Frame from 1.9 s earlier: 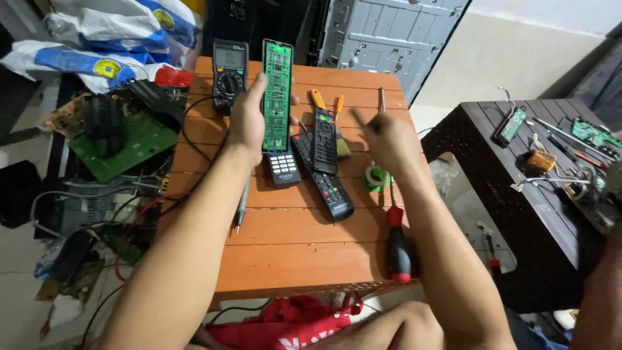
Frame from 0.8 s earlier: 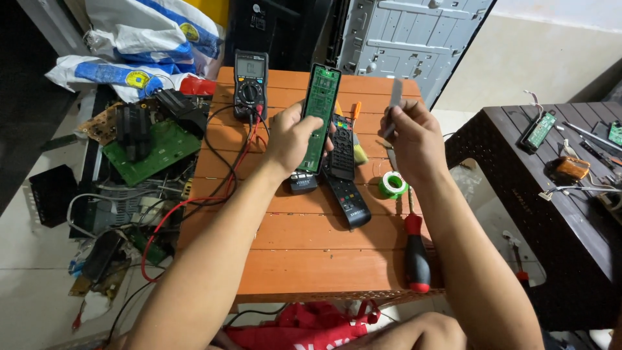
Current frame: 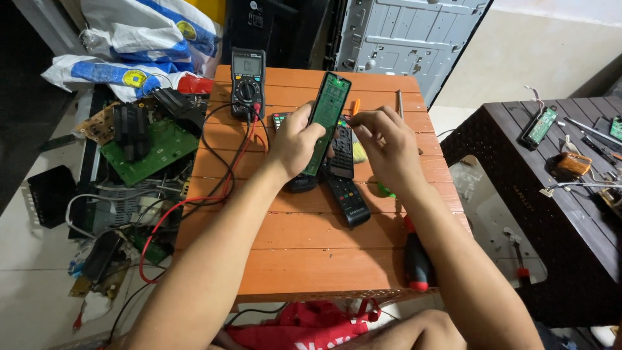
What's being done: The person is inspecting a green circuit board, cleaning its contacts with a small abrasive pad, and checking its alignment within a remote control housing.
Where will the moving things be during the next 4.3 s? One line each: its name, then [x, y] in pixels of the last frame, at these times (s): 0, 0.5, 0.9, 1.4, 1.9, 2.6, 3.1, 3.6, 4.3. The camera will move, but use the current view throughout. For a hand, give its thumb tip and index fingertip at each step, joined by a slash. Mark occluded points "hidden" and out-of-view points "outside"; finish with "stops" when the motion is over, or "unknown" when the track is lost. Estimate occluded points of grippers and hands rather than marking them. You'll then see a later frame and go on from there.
green and brown remote circuit board: [325, 122] [330, 127] [331, 128] [332, 128] [317, 113] [336, 119] stops
black remote control housing: [325, 124] [330, 129] [330, 130] [332, 130] [317, 115] [337, 121] stops
thin metal blade: [350, 122] [347, 126] [345, 128] [346, 127] [358, 116] [356, 122] [357, 121] [357, 121] [363, 121]
left hand: [325, 129]/[337, 128] [321, 132]/[335, 131] [321, 131]/[324, 138] [322, 131]/[330, 135] [315, 98]/[313, 126] [332, 113]/[329, 132] stops
right hand: [353, 127]/[349, 121] [351, 131]/[347, 126] [350, 132]/[347, 129] [351, 131]/[347, 127] [364, 118]/[362, 112] stops

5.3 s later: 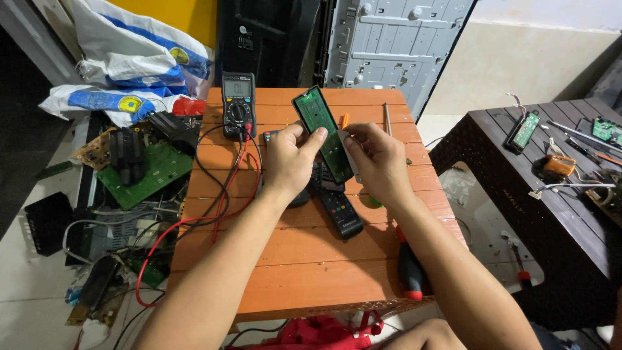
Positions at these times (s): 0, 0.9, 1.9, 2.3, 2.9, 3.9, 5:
green and brown remote circuit board: [325, 135] [325, 136] [324, 136] [325, 138] [326, 137] [324, 137] [297, 132]
black remote control housing: [326, 137] [326, 138] [325, 138] [326, 140] [327, 139] [325, 139] [297, 134]
left hand: [321, 135]/[319, 145] [322, 136]/[320, 145] [322, 136]/[320, 146] [323, 136]/[322, 146] [324, 136]/[323, 146] [320, 133]/[320, 145] [279, 108]/[299, 111]

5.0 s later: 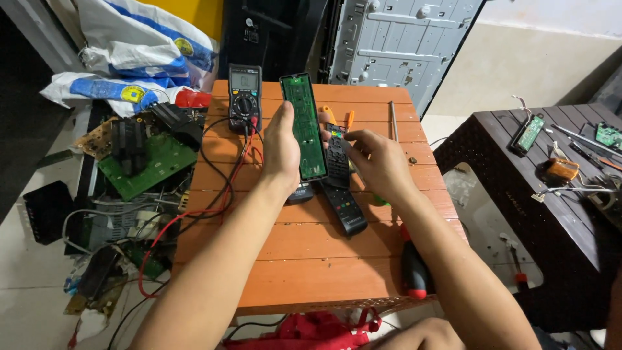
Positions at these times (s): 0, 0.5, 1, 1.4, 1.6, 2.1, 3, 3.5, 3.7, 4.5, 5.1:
green and brown remote circuit board: [305, 127] [312, 128] [309, 127] [312, 130] [308, 131] [296, 123] [327, 105] [325, 117] [326, 117] [312, 141] [315, 145]
black remote control housing: [305, 129] [312, 130] [310, 129] [314, 132] [309, 135] [304, 136] [267, 169] stops
thin metal blade: [342, 144] [358, 153] hidden hidden hidden hidden [367, 166] [367, 166] [367, 166] [367, 166] [361, 155]
left hand: [289, 102]/[308, 107] [298, 100]/[324, 108] [293, 98]/[323, 96] [297, 102]/[324, 102] [293, 103]/[319, 106] [287, 96]/[308, 106] [331, 118]/[319, 121] [317, 111]/[319, 122] [317, 112]/[320, 124] [319, 114]/[330, 116] [319, 117]/[332, 121]
right hand: [349, 147]/[346, 137] [360, 149]/[361, 133] [325, 173]/[323, 151] [323, 176]/[321, 162] [327, 170]/[314, 162] [343, 157]/[327, 153] [365, 129]/[369, 119] [336, 156]/[339, 145] [335, 158]/[338, 148] [377, 132]/[378, 126] [361, 168]/[368, 162]

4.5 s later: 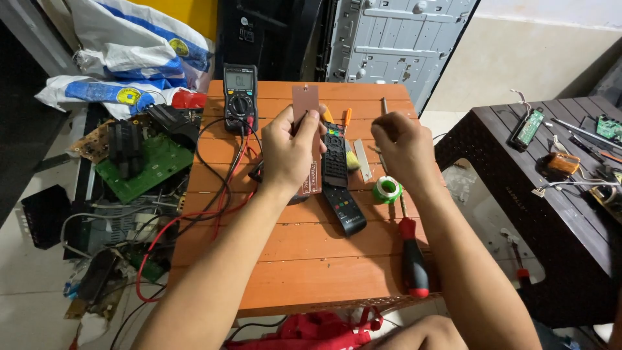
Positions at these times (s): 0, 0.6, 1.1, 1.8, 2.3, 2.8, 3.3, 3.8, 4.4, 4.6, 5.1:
green and brown remote circuit board: [308, 139] [311, 143] [311, 144] [311, 144] [315, 149] [316, 153] [317, 153] [331, 168] [334, 175] [334, 176] [330, 164]
thin metal blade: [363, 159] [358, 152] [360, 155] [353, 151] [360, 120] [366, 127] [369, 119] [379, 118] [377, 122] [376, 124] [380, 147]
left hand: [314, 112]/[325, 114] [314, 115]/[328, 119] [315, 117]/[328, 124] [315, 117]/[328, 121] [327, 122]/[337, 143] [328, 126]/[337, 147] [330, 126]/[338, 148] [354, 149]/[352, 170] [357, 156]/[353, 178] [357, 159]/[354, 181] [351, 144]/[352, 169]
right hand: [374, 129]/[375, 123] [359, 166]/[366, 160] [371, 165]/[375, 163] [360, 157]/[368, 156] [372, 131]/[372, 116] [372, 124]/[354, 127] [376, 119]/[363, 128] [378, 123]/[370, 122] [368, 134]/[364, 138] [368, 136]/[364, 140] [386, 115]/[382, 112]

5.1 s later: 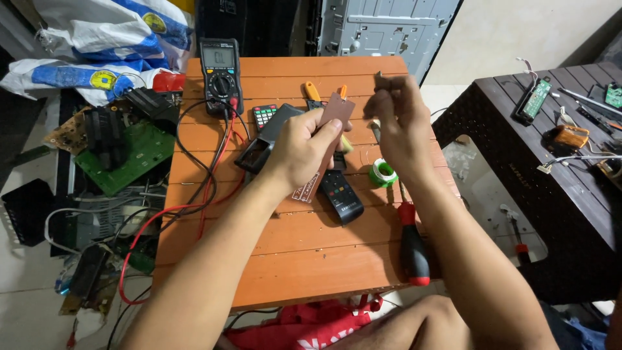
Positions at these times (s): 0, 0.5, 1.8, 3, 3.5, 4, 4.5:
thin metal blade: [376, 126] [354, 107] [344, 109] stops
left hand: [344, 125]/[346, 152] [335, 120]/[334, 144] [332, 118]/[333, 142] [334, 122]/[330, 144] stops
right hand: [381, 90]/[377, 86] [358, 110]/[356, 108] [351, 116]/[346, 111] [357, 116]/[352, 111] stops

